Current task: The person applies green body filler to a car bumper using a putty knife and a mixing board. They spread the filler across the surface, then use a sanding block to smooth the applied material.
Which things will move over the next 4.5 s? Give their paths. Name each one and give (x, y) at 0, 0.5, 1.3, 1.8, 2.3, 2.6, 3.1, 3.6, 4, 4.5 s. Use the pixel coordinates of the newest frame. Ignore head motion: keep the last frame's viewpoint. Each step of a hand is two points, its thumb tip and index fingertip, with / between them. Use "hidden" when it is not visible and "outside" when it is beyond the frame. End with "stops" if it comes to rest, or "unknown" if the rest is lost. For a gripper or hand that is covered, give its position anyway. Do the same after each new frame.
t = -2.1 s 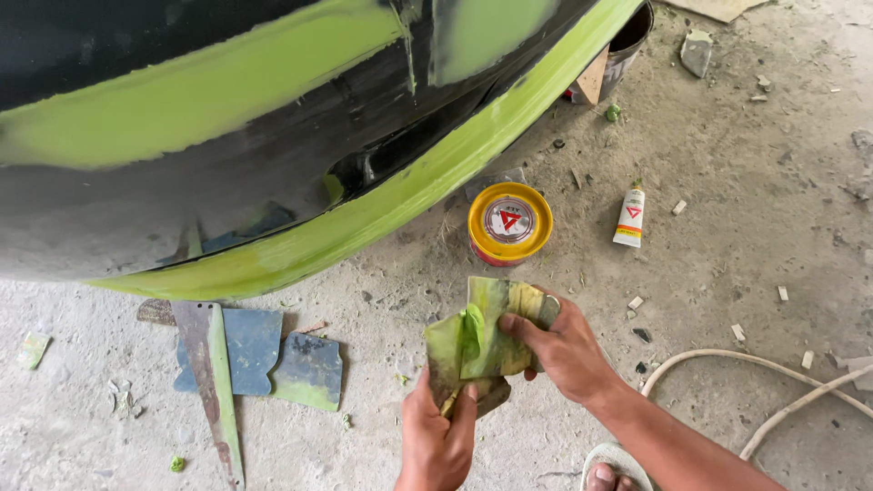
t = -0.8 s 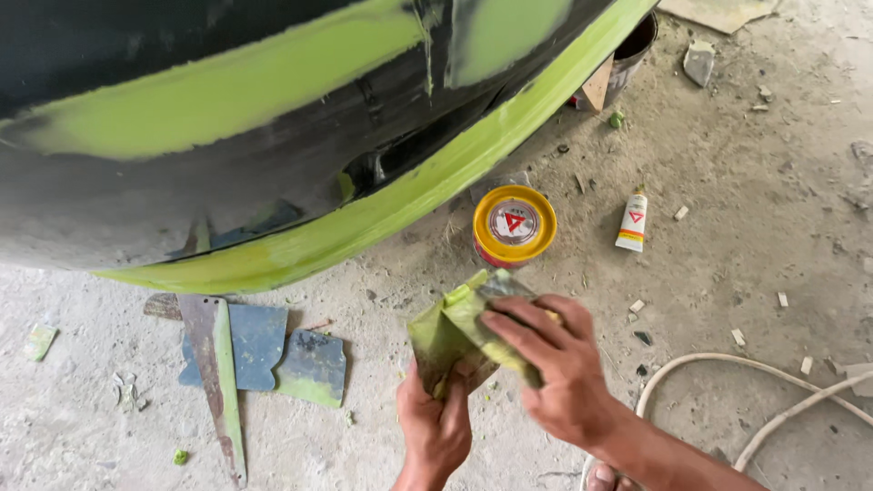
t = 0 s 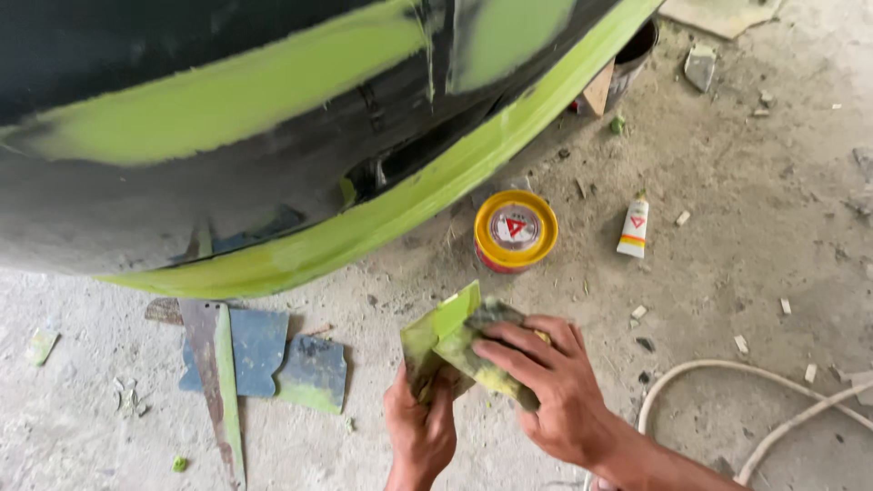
green-stained metal mixing board: (436, 341) (479, 379) (456, 352) (465, 363) (445, 345) (435, 334) (437, 342) (458, 369) (429, 347) (452, 360)
putty knife with yellow-crusted grip: (494, 349) (536, 308) (535, 314) (543, 336) (553, 290) (493, 353) (497, 353) (538, 334) (561, 297) (562, 308)
left hand: (438, 374)/(444, 362) (470, 398)/(466, 366) (472, 381)/(471, 356) (475, 384)/(471, 351) (450, 366)/(441, 338) (451, 371)/(453, 352) (441, 378)/(447, 365) (463, 386)/(458, 359) (432, 371)/(425, 343) (453, 382)/(449, 354)
right hand: (526, 383)/(481, 344) (562, 323)/(519, 310) (524, 311)/(538, 342) (568, 341)/(548, 339) (568, 298)/(541, 276) (507, 368)/(487, 341) (526, 367)/(489, 341) (567, 345)/(540, 334) (573, 305)/(562, 299) (563, 310)/(557, 310)

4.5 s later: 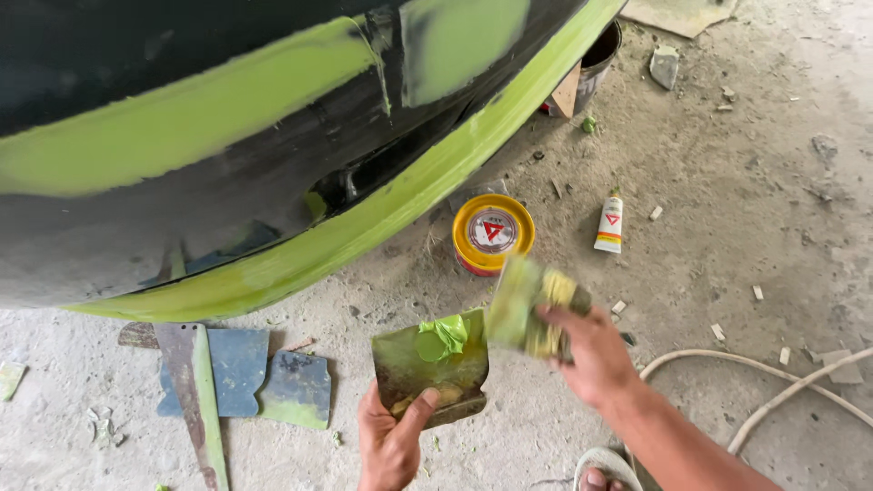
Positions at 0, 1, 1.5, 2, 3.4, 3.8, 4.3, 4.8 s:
green-stained metal mixing board: (431, 368) (433, 390) (437, 393) (420, 383) (415, 357) (432, 359) (444, 367) (445, 375)
putty knife with yellow-crusted grip: (537, 308) (519, 316) (522, 332) (539, 323) (539, 309) (507, 319) (490, 336) (504, 334)
left hand: (433, 391)/(428, 362) (418, 395)/(418, 371) (427, 403)/(417, 373) (411, 397)/(402, 365) (416, 373)/(408, 342) (442, 384)/(443, 357) (465, 393)/(446, 343) (457, 392)/(450, 368)
right hand: (538, 311)/(533, 311) (532, 318)/(520, 312) (532, 334)/(512, 332) (535, 329)/(513, 329) (545, 314)/(541, 300) (501, 315)/(500, 315) (482, 334)/(483, 323) (551, 348)/(500, 346)

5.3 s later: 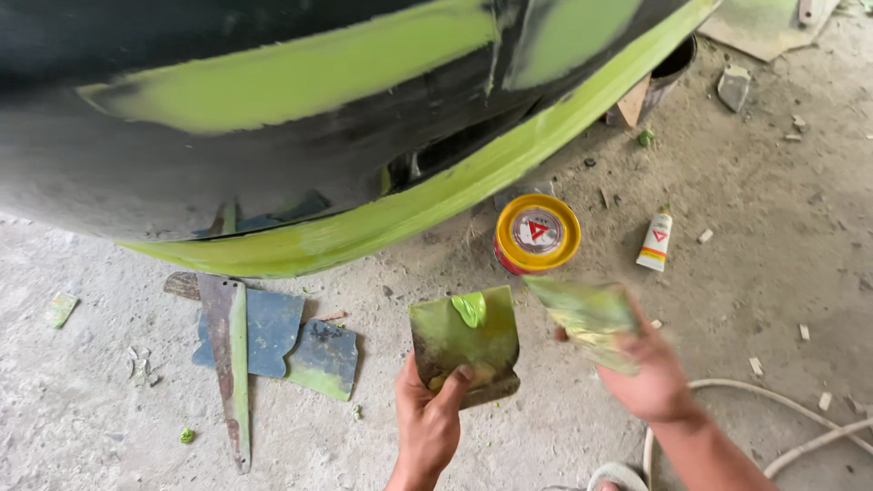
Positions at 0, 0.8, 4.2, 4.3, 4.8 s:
putty knife with yellow-crusted grip: (584, 319) (561, 262) (481, 195) (492, 186) (509, 166)
right hand: (616, 338)/(586, 290) (591, 224)/(539, 241) (452, 226)/(456, 201) (462, 220)/(470, 193) (482, 207)/(485, 179)

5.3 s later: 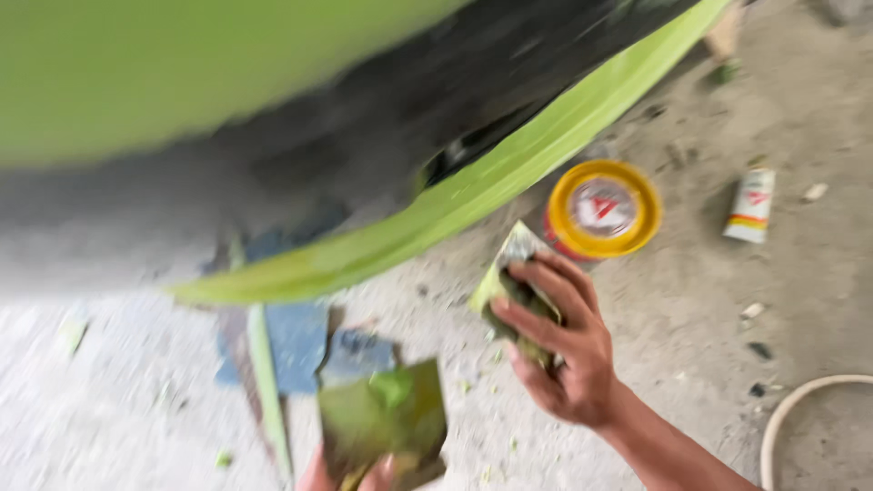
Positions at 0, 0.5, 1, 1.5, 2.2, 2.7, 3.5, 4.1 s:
green-stained metal mixing board: (385, 426) (335, 420) (336, 433) (348, 430) (355, 435) (362, 437) (366, 438) (375, 437)
putty knife with yellow-crusted grip: (518, 291) (496, 357) (479, 262) (445, 228) (506, 232) (491, 181) (538, 200) (590, 135)
left hand: (390, 447)/(355, 403) (354, 457)/(295, 427) (357, 462)/(303, 434) (358, 462)/(331, 427) (363, 462)/(340, 436) (370, 460)/(346, 432) (373, 466)/(349, 435) (381, 466)/(358, 436)
right hand: (512, 345)/(498, 306) (518, 365)/(462, 339) (509, 257)/(492, 256) (472, 192)/(451, 218) (534, 226)/(519, 216) (504, 148)/(485, 147) (569, 190)/(551, 195) (638, 108)/(615, 119)

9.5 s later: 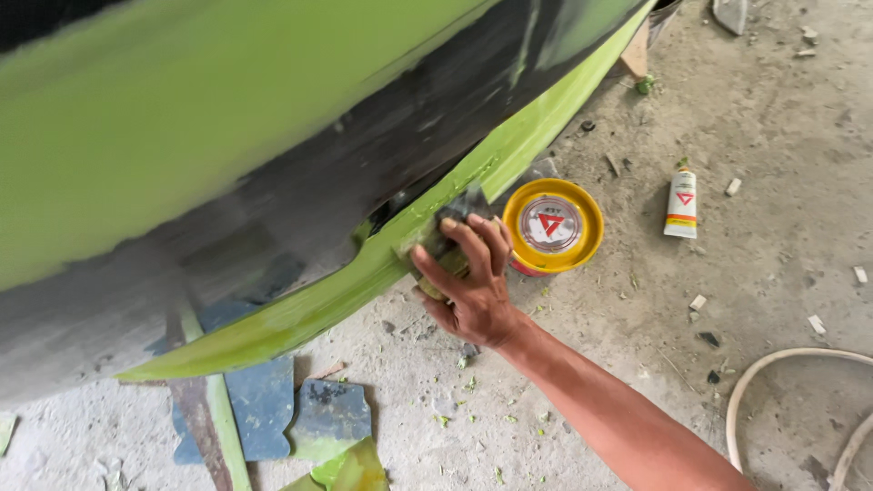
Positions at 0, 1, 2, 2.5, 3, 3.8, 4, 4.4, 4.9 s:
green-stained metal mixing board: hidden (405, 456) (400, 449) (544, 263) (549, 239) stops
putty knife with yellow-crusted grip: (450, 239) (489, 436) (525, 361) (567, 200) (550, 205) stops
large blue plastic spreader: (245, 409) (245, 409) (245, 409) (245, 409) (245, 409) outside outside outside outside
brown sanding block: hidden (135, 381) (135, 381) (135, 381) (135, 381) (135, 381) (135, 381) (139, 393) outside
long tapered metal blade: (211, 434) (211, 434) (211, 434) (211, 434) (200, 427) outside stops
right hand: (419, 297)/(413, 259) (539, 465)/(480, 461) (536, 367)/(508, 357) (622, 189)/(611, 200) (351, 375)/(356, 351) outside (120, 470)/outside (157, 393)/(148, 390) outside

